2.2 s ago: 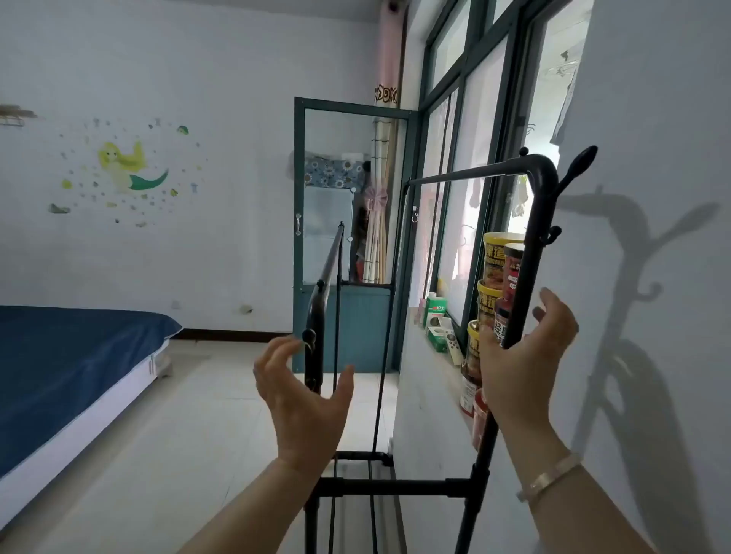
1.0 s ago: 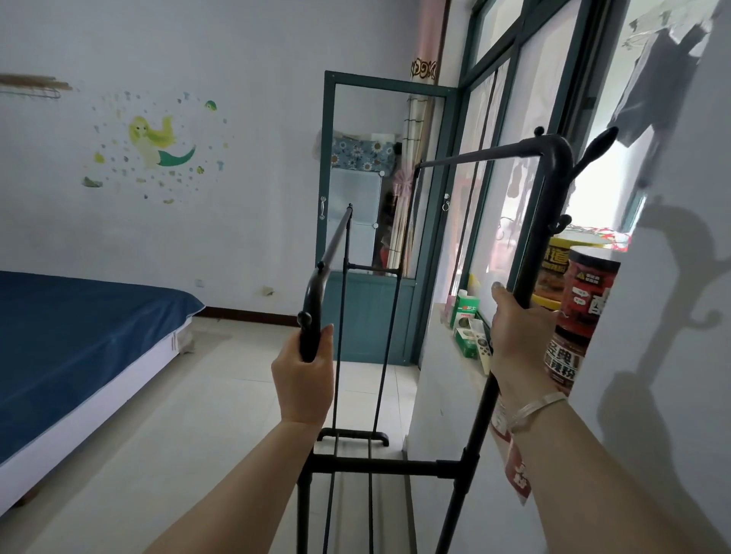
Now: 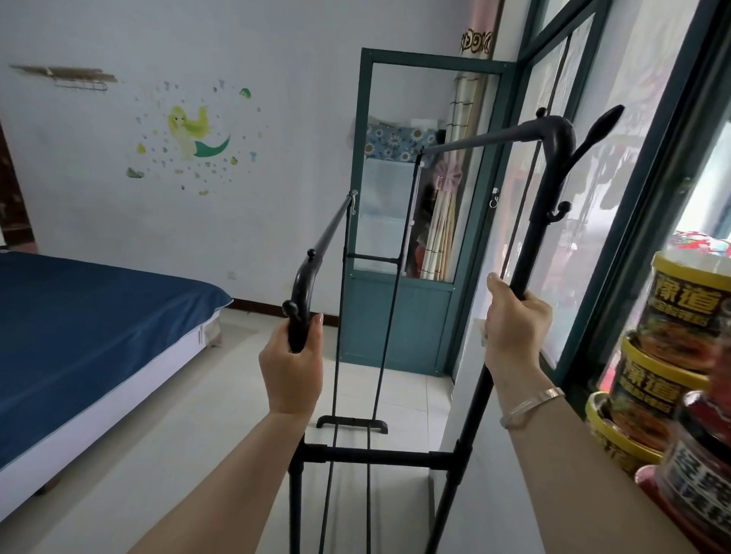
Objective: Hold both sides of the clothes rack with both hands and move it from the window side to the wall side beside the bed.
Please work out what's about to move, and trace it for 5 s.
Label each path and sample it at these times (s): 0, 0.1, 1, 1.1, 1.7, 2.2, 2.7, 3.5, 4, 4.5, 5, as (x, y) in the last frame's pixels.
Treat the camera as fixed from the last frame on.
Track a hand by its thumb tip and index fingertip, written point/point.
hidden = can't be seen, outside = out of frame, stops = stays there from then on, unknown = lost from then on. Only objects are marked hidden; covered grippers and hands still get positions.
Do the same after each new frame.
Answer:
black metal clothes rack: (379, 354) (374, 348) (354, 285) (358, 279) (344, 256) (319, 245) (320, 235) (304, 221) (297, 214) (302, 208) (293, 205)
left hand: (318, 319)/(315, 333) (316, 311)/(313, 325) (316, 260)/(315, 273) (321, 255)/(320, 268) (313, 240)/(313, 251) (288, 230)/(288, 240) (291, 221)/(291, 231) (281, 209)/(282, 216) (278, 203)/(278, 210) (285, 200)/(286, 205) (278, 194)/(279, 199)
right hand: (490, 275)/(495, 303) (482, 272)/(487, 299) (430, 233)/(437, 250) (428, 230)/(435, 245) (402, 215)/(407, 229) (370, 208)/(378, 220) (363, 201)/(371, 212) (339, 192)/(346, 199) (329, 187)/(336, 194) (327, 182)/(333, 189) (317, 180)/(324, 186)

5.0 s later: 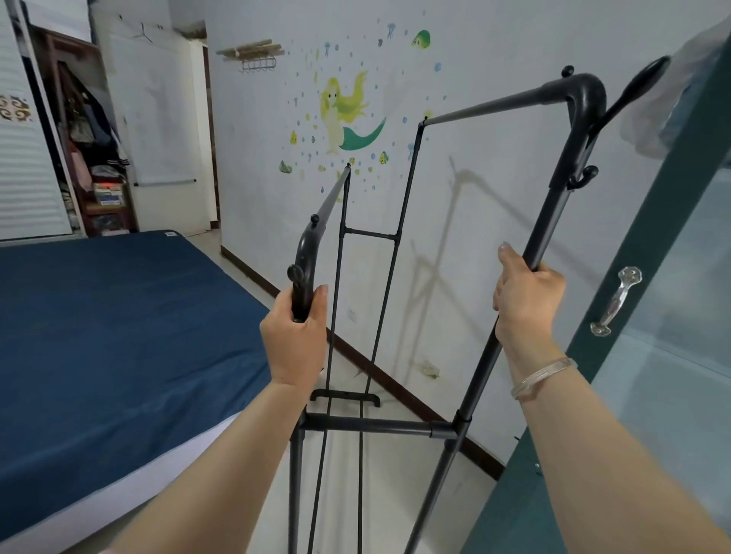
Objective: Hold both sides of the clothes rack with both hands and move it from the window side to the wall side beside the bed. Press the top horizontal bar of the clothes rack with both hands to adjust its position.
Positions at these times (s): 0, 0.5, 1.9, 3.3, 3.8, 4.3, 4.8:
black metal clothes rack: (378, 326) (373, 286) (371, 229) (389, 211) (360, 204) (346, 203) (356, 208)
left hand: (324, 286)/(319, 308) (330, 259)/(326, 279) (354, 211)/(353, 223) (404, 209)/(399, 207) (374, 184)/(369, 163) (373, 185)/(375, 174) (413, 188)/(403, 186)
right hand: (502, 246)/(523, 274) (467, 220)/(484, 241) (425, 185)/(436, 196) (419, 170)/(429, 152) (379, 159)/(388, 132) (387, 190)/(389, 166) (436, 198)/(430, 188)

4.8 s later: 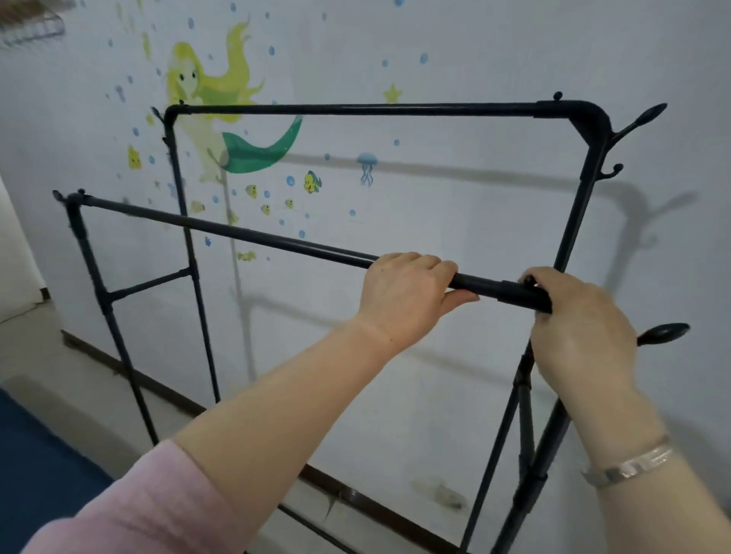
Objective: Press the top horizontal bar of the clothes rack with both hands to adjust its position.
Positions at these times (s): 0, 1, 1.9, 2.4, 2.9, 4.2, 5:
black metal clothes rack: (314, 366) (213, 302) (216, 285) (255, 308) (293, 317) (315, 313) (303, 312)
left hand: (474, 291)/(438, 283) (174, 225)/(156, 194) (162, 211)/(161, 196) (260, 241)/(277, 210) (435, 277)/(420, 268) (397, 253)/(390, 228) (321, 241)/(310, 204)
right hand: (562, 320)/(525, 286) (178, 229)/(182, 177) (195, 214)/(195, 199) (275, 240)/(302, 211) (540, 310)/(529, 265) (414, 268)/(427, 240) (348, 254)/(382, 217)

